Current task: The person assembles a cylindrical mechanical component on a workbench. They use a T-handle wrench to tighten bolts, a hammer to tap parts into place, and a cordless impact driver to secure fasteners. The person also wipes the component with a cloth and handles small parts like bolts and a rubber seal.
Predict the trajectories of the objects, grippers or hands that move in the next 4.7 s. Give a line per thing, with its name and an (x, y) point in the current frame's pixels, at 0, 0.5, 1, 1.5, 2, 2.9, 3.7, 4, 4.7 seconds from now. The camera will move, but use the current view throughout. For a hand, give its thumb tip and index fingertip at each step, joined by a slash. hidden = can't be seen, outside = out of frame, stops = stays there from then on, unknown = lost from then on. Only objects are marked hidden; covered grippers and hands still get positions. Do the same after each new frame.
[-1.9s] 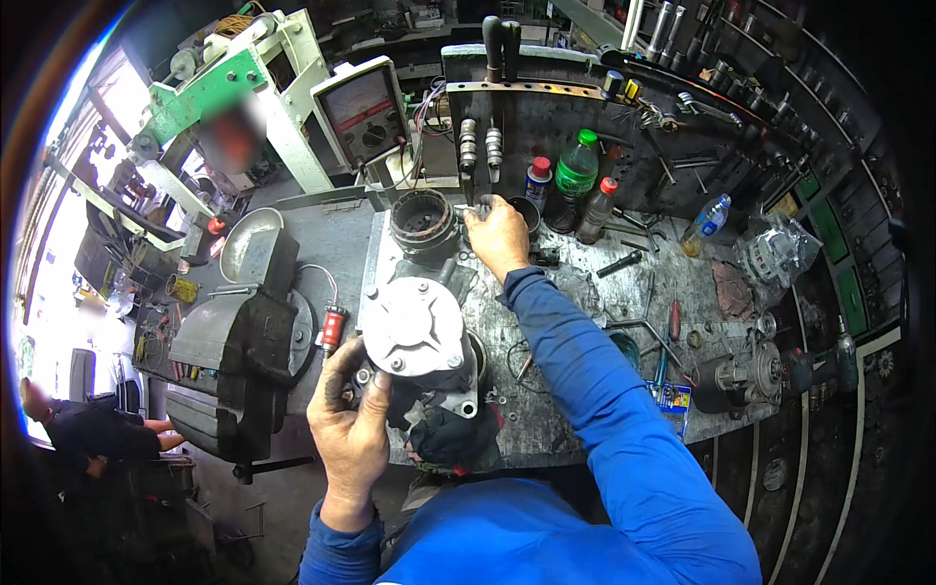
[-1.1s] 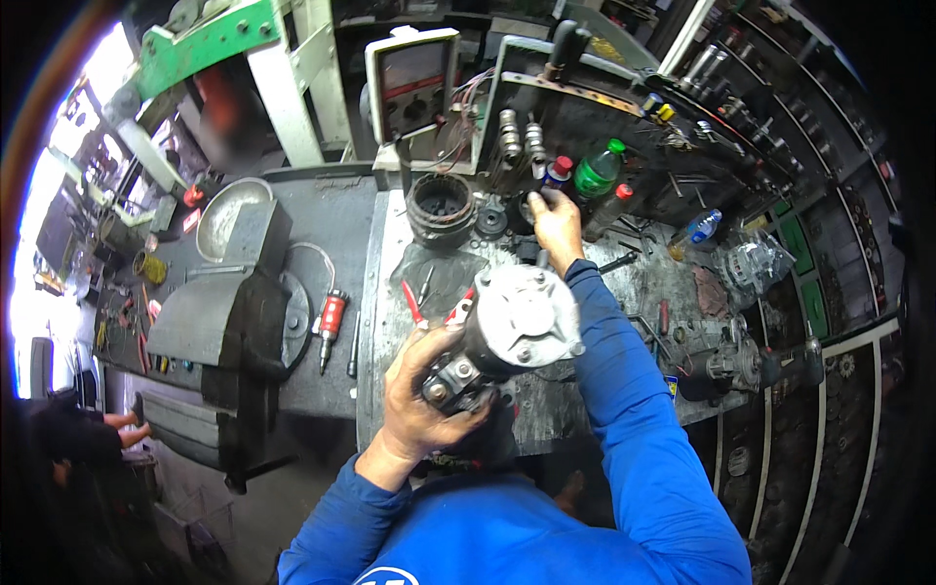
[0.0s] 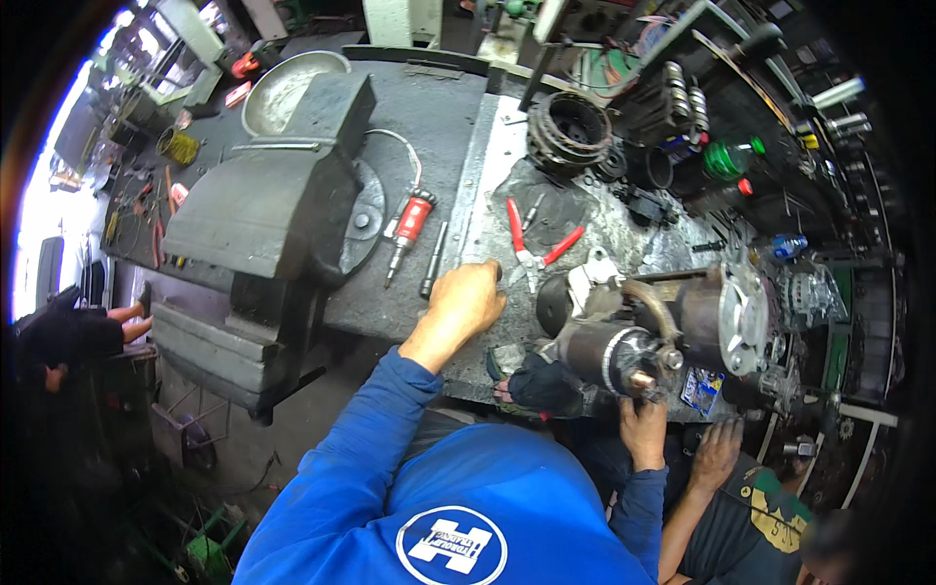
starter motor with silver end cap: (665, 325) (665, 325) (665, 325) (665, 325) (665, 325) (665, 325) (634, 308) (605, 304) (636, 313)
dark grey sandpaper sheet: (544, 205) (544, 205) (542, 197) (523, 196) (567, 149) (518, 161) (578, 215) stops
light grey crumpled sheet: hidden (671, 263) (671, 263) (674, 263) (729, 242) hidden hidden hidden hidden
left hand: (494, 297)/(485, 277) (527, 258)/(536, 218) (517, 209)/(515, 178) (493, 195)/(476, 168) (500, 166)/(487, 160) (449, 163)/(428, 133) (422, 297)/(412, 188) (440, 275)/(417, 187) (501, 377)/(466, 299)
right hand: (626, 390)/(631, 383) (623, 380)/(630, 375) (648, 368)/(650, 364) (641, 251)/(644, 246) (732, 263)/(736, 257) (718, 319)/(713, 313) (664, 379)/(662, 376) (657, 376)/(656, 373) (637, 377)/(640, 374)

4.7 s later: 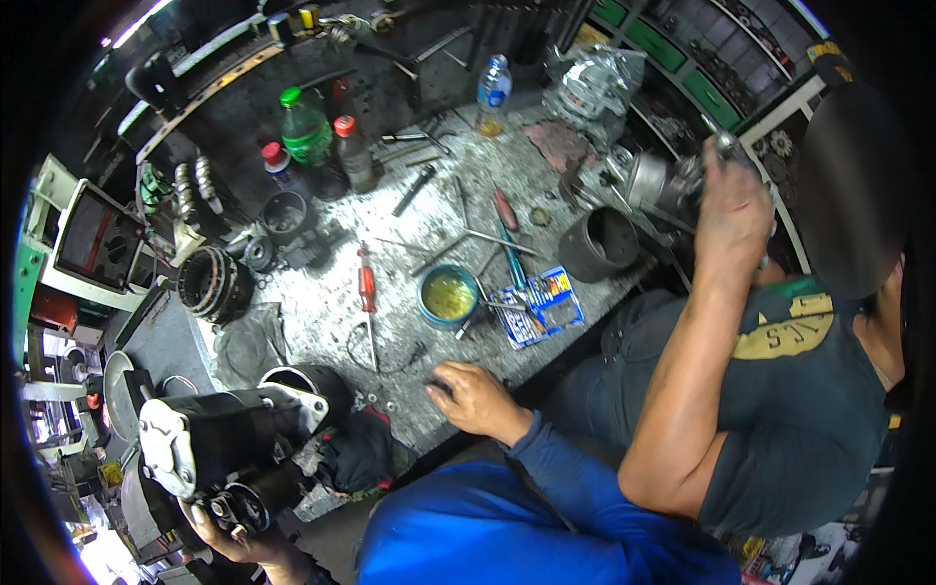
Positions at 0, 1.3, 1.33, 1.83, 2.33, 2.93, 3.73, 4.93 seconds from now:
starter motor with silver end cap: (234, 442) (237, 416) (237, 416) (243, 432) (270, 400) (240, 418) (245, 379) (237, 387)
left hand: (231, 529)/(191, 500) (190, 505)/(150, 471) (180, 499)/(144, 465) (191, 412)/(162, 357) (214, 354)/(196, 318) (167, 387)/(155, 351) (196, 372)/(166, 323) (199, 385)/(166, 327)
right hand: (429, 390)/(436, 380) (432, 382)/(436, 370) (430, 373)/(435, 361) (392, 309)/(393, 300) (387, 234)/(390, 224) (385, 307)/(396, 286) (487, 433)/(502, 418) (498, 389)/(510, 374)

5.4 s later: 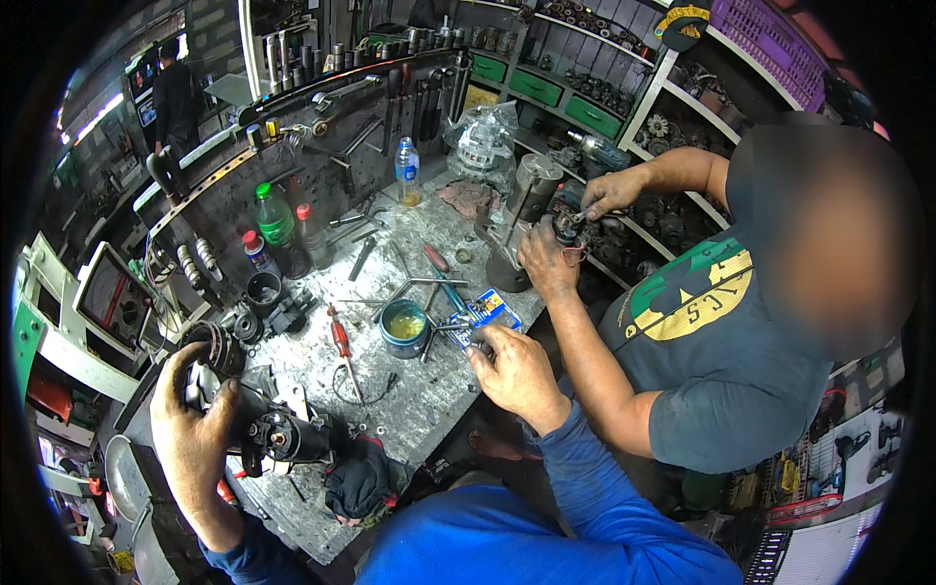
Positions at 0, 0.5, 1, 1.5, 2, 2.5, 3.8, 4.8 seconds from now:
starter motor with silver end cap: (252, 421) (251, 422) (256, 417) (268, 422) (262, 418) (264, 420) (245, 392) (242, 422)
steel open-end wrench: (581, 216) (581, 216) (581, 216) (581, 216) (581, 216) (581, 216) (627, 521) (282, 374)
left hand: (226, 390)/(200, 346) (244, 384)/(211, 347) (254, 374)/(215, 338) (257, 362)/(221, 331) (243, 365)/(212, 329) (215, 365)/(193, 330) (204, 341)/(190, 306) (318, 433)/(242, 433)
right hand: (471, 354)/(481, 344) (472, 373)/(480, 361) (462, 407)/(470, 394) (446, 427)/(448, 413) (466, 411)/(474, 396) (482, 452)/(485, 441) (622, 530)/(633, 521) (272, 402)/(253, 397)

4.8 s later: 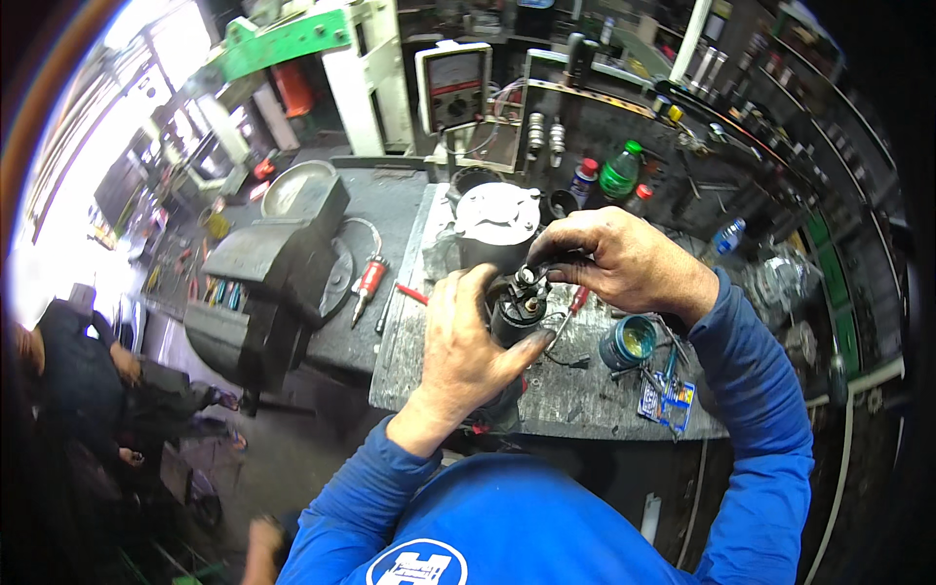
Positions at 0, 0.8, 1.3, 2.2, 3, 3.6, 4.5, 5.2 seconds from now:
steel open-end wrench: (547, 271) (562, 262) (586, 258) (578, 263) (560, 253) (585, 260) (578, 266) (569, 260)
left hand: (534, 333)/(491, 269) (543, 326)/(526, 269) (559, 327)/(542, 266) stops
right hand: (551, 279)/(540, 260) (553, 270)/(572, 256) (577, 275)/(596, 265) (576, 274)/(585, 264) (560, 258)/(564, 245) (575, 281)/(596, 276) (575, 268)/(582, 251) (567, 262)/(563, 243)

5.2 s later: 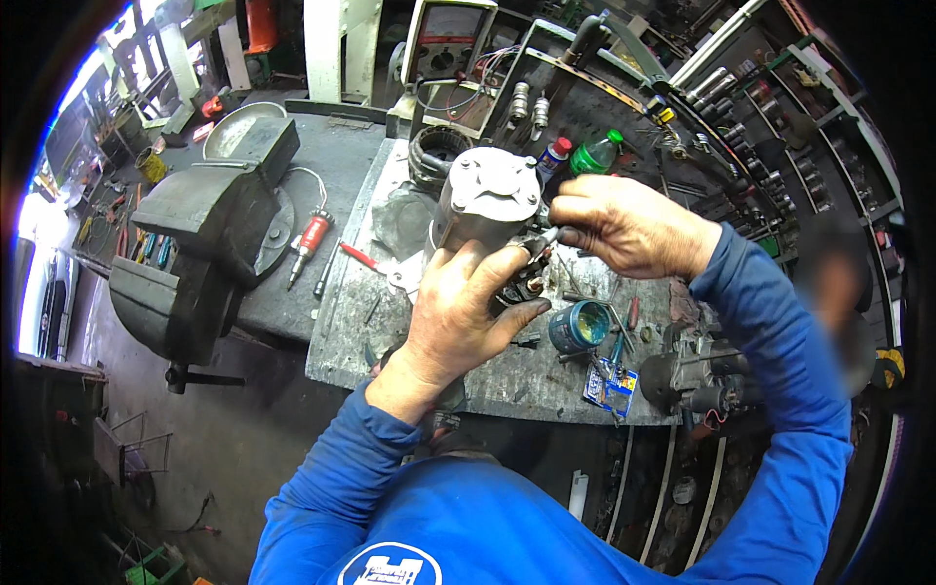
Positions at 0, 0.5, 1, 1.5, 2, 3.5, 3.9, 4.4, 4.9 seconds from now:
starter motor with silver end cap: (486, 231) (488, 237) (491, 246) (480, 228) (480, 230) (485, 232) (484, 232) (485, 261) (500, 243)
steel open-end wrench: (544, 240) (550, 253) (549, 283) (537, 238) (531, 234) (538, 241) (533, 245) (546, 257) (556, 272)
left hand: (535, 306)/(525, 248) (541, 311)/(508, 247) (535, 320)/(513, 262) (532, 301)/(498, 240) (529, 304)/(516, 249) (522, 313)/(495, 236) (470, 296)/(506, 191) (508, 275)/(557, 195) (512, 282)/(551, 198)
right hand: (556, 244)/(552, 223) (554, 250)/(575, 241) (560, 287)/(584, 303) (552, 240)/(574, 223) (542, 243)/(566, 226) (542, 243)/(564, 225) (538, 248)/(566, 234) (547, 257)/(569, 236) (558, 273)/(576, 244)

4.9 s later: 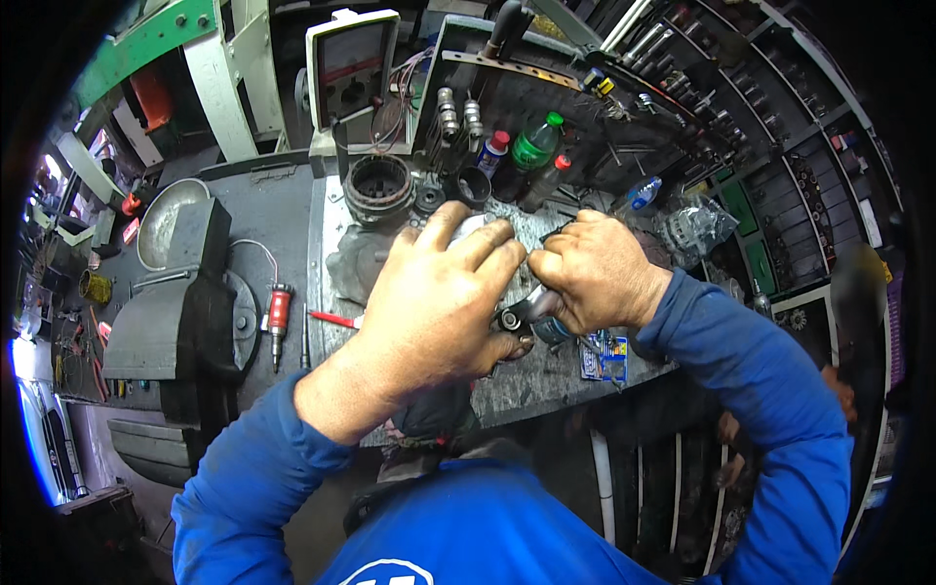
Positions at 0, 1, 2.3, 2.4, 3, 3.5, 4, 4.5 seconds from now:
starter motor with silver end cap: (475, 300) (473, 305) (476, 312) (479, 317) (471, 317) (490, 315) (456, 296) (456, 296)
steel open-end wrench: (535, 304) (533, 292) (603, 298) (622, 286) (514, 351) stops
Y-shaped socket wrench: (585, 285) (585, 285) (585, 285) (585, 285) (585, 285) (581, 282) (655, 234) (668, 262)
left hand: (499, 338)/(518, 248) (496, 330)/(515, 238) (485, 324)/(523, 236) (487, 327)/(527, 251) (492, 339)/(513, 324) (486, 359)/(521, 293) (444, 317)/(451, 224) (409, 340)/(326, 230)
right hand: (538, 305)/(548, 271) (528, 300)/(556, 263) (591, 292)/(599, 291) (608, 281)/(612, 284) (519, 369)/(528, 354) (582, 296)/(577, 282) (627, 226)/(651, 204) (629, 255)/(646, 225)

